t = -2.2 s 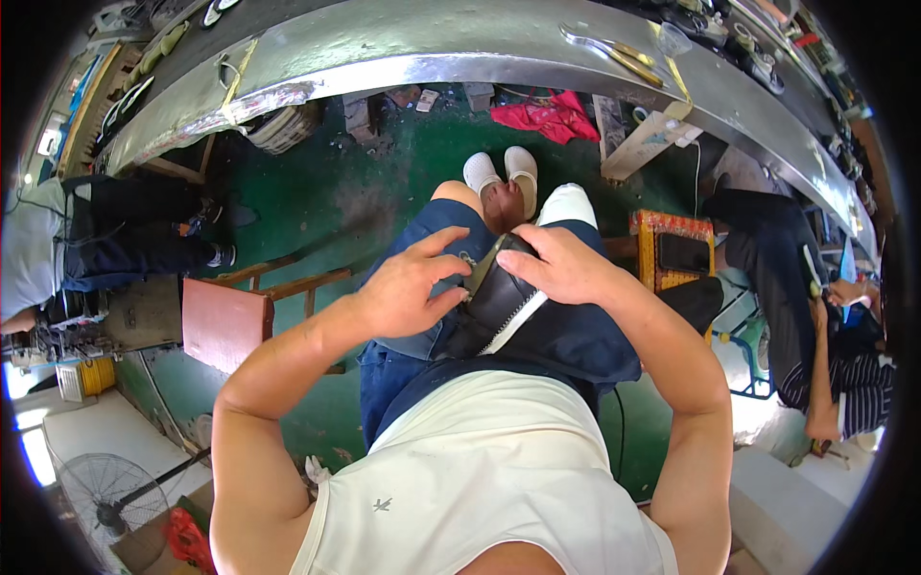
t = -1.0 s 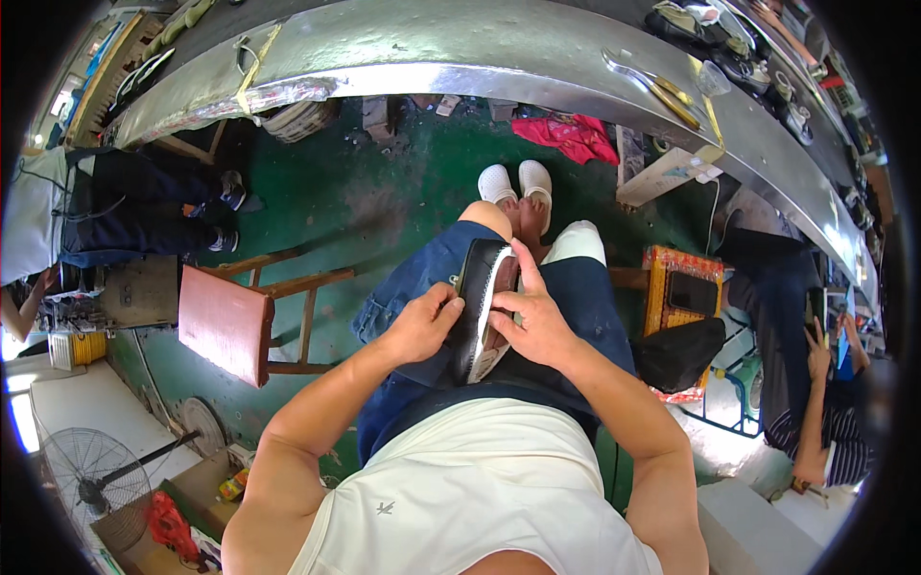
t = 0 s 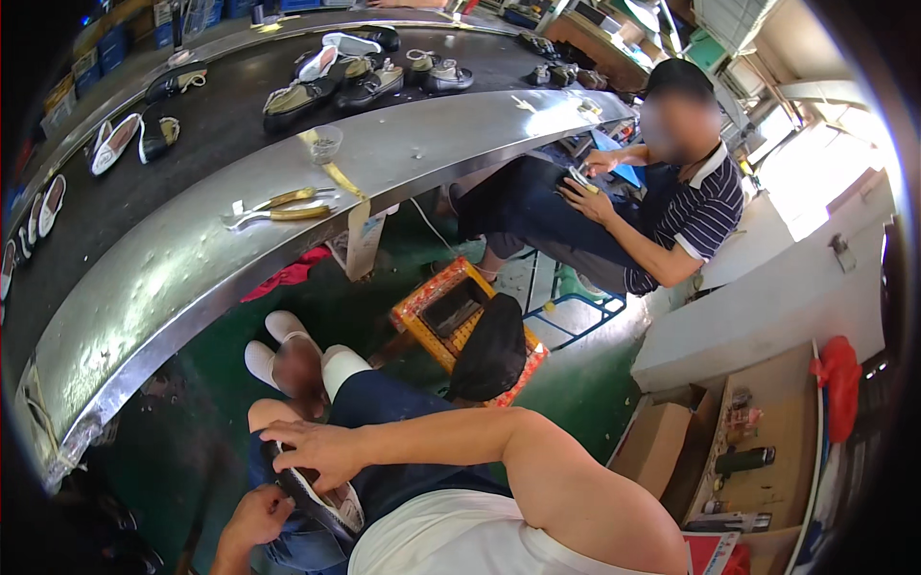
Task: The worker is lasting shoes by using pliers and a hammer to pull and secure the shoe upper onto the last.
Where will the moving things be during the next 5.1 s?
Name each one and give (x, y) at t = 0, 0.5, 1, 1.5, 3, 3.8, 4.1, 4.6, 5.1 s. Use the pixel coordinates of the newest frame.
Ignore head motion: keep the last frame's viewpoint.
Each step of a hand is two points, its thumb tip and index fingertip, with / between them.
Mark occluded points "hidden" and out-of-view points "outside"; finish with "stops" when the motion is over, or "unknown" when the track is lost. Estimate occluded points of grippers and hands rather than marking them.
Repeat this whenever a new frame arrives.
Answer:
black loafer on a last: (319, 489) (322, 493) (323, 512) (328, 511) (298, 518) (306, 505) (306, 502) (310, 498) (302, 500)
metal lasting pliers with yellowish handles: (281, 208) (281, 208) (281, 208) (281, 208) (273, 199) (310, 473) (303, 466) (308, 471) (285, 446)
left hand: (290, 508)/(283, 502) (285, 494)/(281, 484) (284, 506)/(278, 493) (262, 490)/(256, 492) (291, 508)/(256, 479) (265, 485)/(248, 460) (265, 485)/(252, 463) (264, 476)/(255, 458) (277, 495)/(251, 470)
right hand: (320, 487)/(278, 467) (309, 489)/(285, 476) (290, 525)/(256, 494) (277, 518)/(275, 503) (282, 208)/(298, 172) (336, 491)/(337, 492) (335, 479)/(333, 471) (348, 486)/(349, 475) (309, 486)/(316, 464)

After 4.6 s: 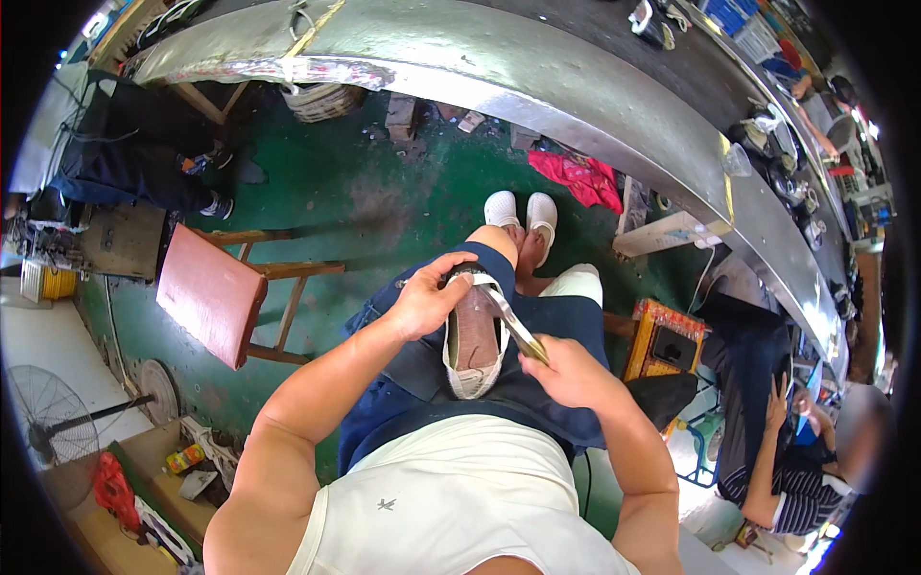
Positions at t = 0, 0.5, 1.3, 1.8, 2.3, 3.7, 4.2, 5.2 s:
black loafer on a last: (473, 333) (470, 327) (549, 343) (538, 349) (538, 347) (542, 338) (539, 337) (532, 344)
metal lasting pliers with yellowish handles: (512, 319) (530, 285) (588, 340) (557, 381) (560, 378) (572, 354) (569, 328) (606, 370)
left hand: (469, 278)/(475, 261) (462, 302)/(460, 262) (528, 371)/(535, 306) (521, 390)/(513, 324) (529, 387)/(506, 326) (527, 351)/(534, 320) (525, 363)/(534, 328) (578, 300)/(566, 275)
right hand: (524, 363)/(530, 357) (507, 328)/(520, 322) (560, 367)/(577, 350) (579, 399)/(579, 371) (575, 402)/(579, 387) (582, 374)/(589, 369) (571, 344)/(580, 353) (587, 401)/(587, 394)

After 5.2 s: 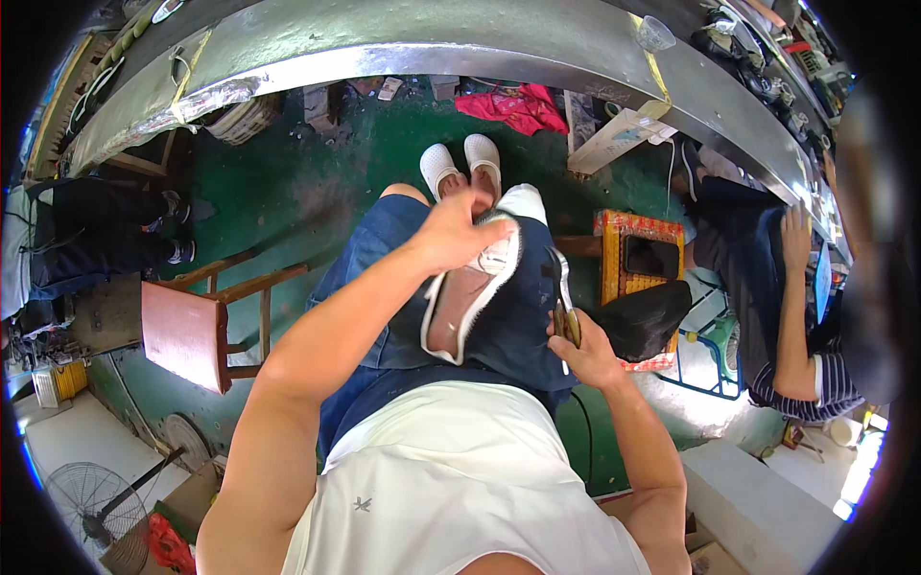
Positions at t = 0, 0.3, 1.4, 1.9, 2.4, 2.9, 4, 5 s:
black loafer on a last: (469, 290) (484, 294) (486, 287) (496, 282) (487, 294) (479, 280) (471, 148) outside
metal lasting pliers with yellowish handles: (564, 299) (520, 319) (517, 295) (545, 277) (516, 291) (536, 296) (595, 234) (609, 59)
left hand: (504, 230)/(488, 207) (461, 303)/(463, 286) (478, 287)/(463, 250) (497, 292)/(505, 257) (476, 329)/(458, 275) (475, 269)/(475, 264) (443, 134)/(470, 125) outside
right hand: (552, 338)/(553, 330) (538, 359)/(533, 334) (513, 326)/(516, 328) (548, 288)/(536, 302) (521, 314)/(531, 314) (539, 310)/(529, 327) (521, 255)/(572, 211) (616, 76)/(630, 59)

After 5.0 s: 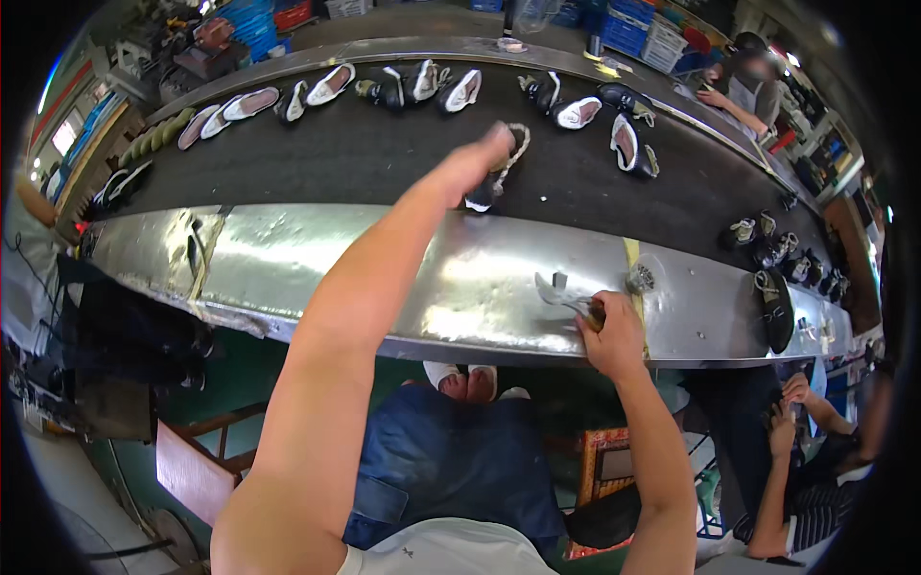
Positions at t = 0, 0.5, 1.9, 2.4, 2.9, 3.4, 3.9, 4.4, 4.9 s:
black loafer on a last: (491, 172) (524, 170) stops
metal lasting pliers with yellowish handles: (578, 303) (575, 313) (549, 402) (514, 513) (443, 521) (459, 497) (474, 534) (468, 524) (463, 497)
black loafer on a last: (460, 91) (460, 91) (448, 512) (421, 509) (411, 525) (426, 509) outside (434, 566) (447, 536)
left hand: (484, 138)/(499, 157) (474, 115)/(454, 118) (433, 521)/(426, 482) (427, 476)/(431, 450) (407, 493)/(411, 462) (423, 473)/(435, 450) outside/(430, 546) (427, 567)/(429, 534) (440, 544)/(426, 502)
right hand: (584, 321)/(600, 301) (584, 329)/(596, 303) (543, 423)/(563, 404) (501, 538)/(502, 530) (443, 544)/(442, 541) (463, 524)/(464, 511) (450, 558)/(453, 540) (444, 553)/(453, 527) (452, 547)/(472, 501)

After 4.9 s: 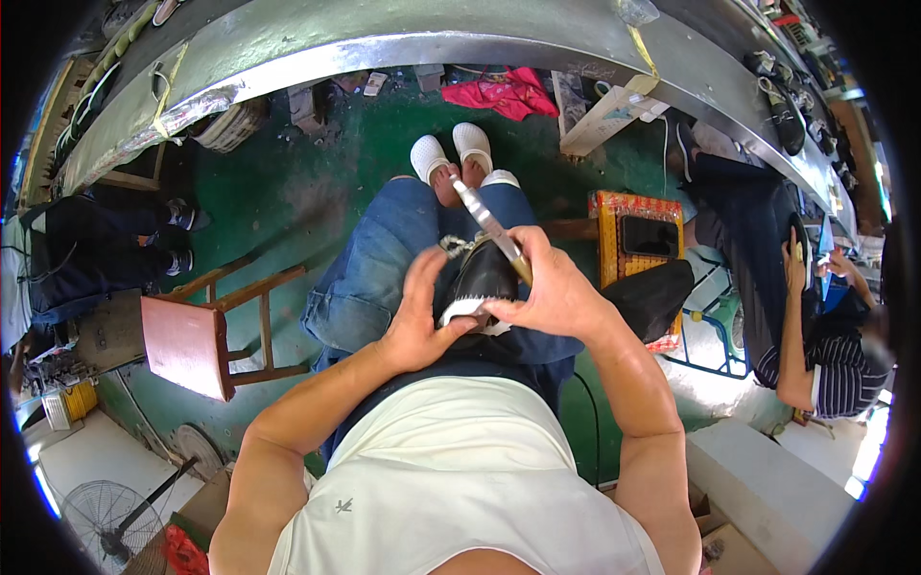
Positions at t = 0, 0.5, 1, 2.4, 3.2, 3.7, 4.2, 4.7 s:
metal lasting pliers with yellowish handles: (494, 230) (536, 260) (514, 301) (483, 304) (500, 268) (537, 248) (500, 276) (534, 288)
black loafer on a last: (481, 285) (478, 280) (493, 281) (469, 279) (478, 267) (476, 266) (479, 272) (479, 263)
left hand: (469, 320)/(446, 251) (456, 274)/(467, 272) (476, 315)/(467, 262) (440, 288)/(455, 268) (450, 268)/(450, 246) (474, 281)/(475, 246) (460, 295)/(440, 264) (464, 314)/(447, 246)
right hand: (489, 310)/(506, 237) (507, 295)/(518, 286) (548, 324)/(542, 289) (502, 337)/(521, 328) (518, 299)/(526, 284) (530, 273)/(534, 290) (503, 289)/(514, 305) (533, 302)/(527, 316)

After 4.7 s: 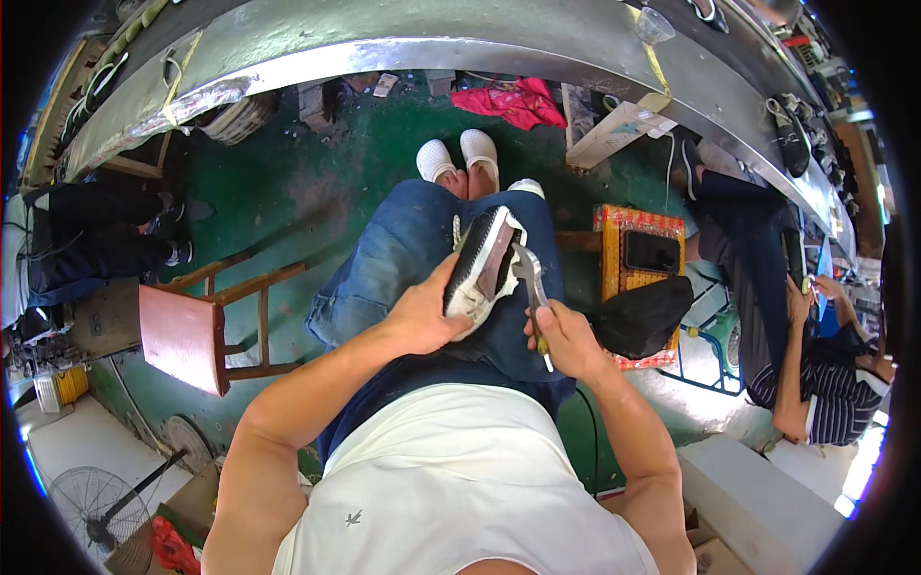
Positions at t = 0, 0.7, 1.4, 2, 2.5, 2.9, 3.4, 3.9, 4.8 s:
metal lasting pliers with yellowish handles: (537, 298) (567, 285) (527, 316) (531, 302) (537, 307) (533, 291) (558, 268) (526, 298) (549, 266)
black loafer on a last: (484, 270) (484, 225) (499, 288) (498, 290) (498, 283) (498, 279) (507, 276) (505, 279) (435, 77)
left hand: (467, 321)/(452, 252) (461, 232)/(433, 167) (478, 296)/(467, 296) (476, 289)/(472, 260) (497, 312)/(477, 252) (489, 297)/(472, 243) (501, 296)/(511, 255) (494, 303)/(462, 250) (385, 82)/(455, 83)
right hand: (536, 312)/(529, 325) (568, 303)/(551, 307) (539, 351)/(536, 333) (556, 328)/(566, 318) (556, 329)/(553, 299) (529, 314)/(538, 322) (554, 285)/(556, 303) (529, 312)/(542, 315) (555, 290)/(562, 288)

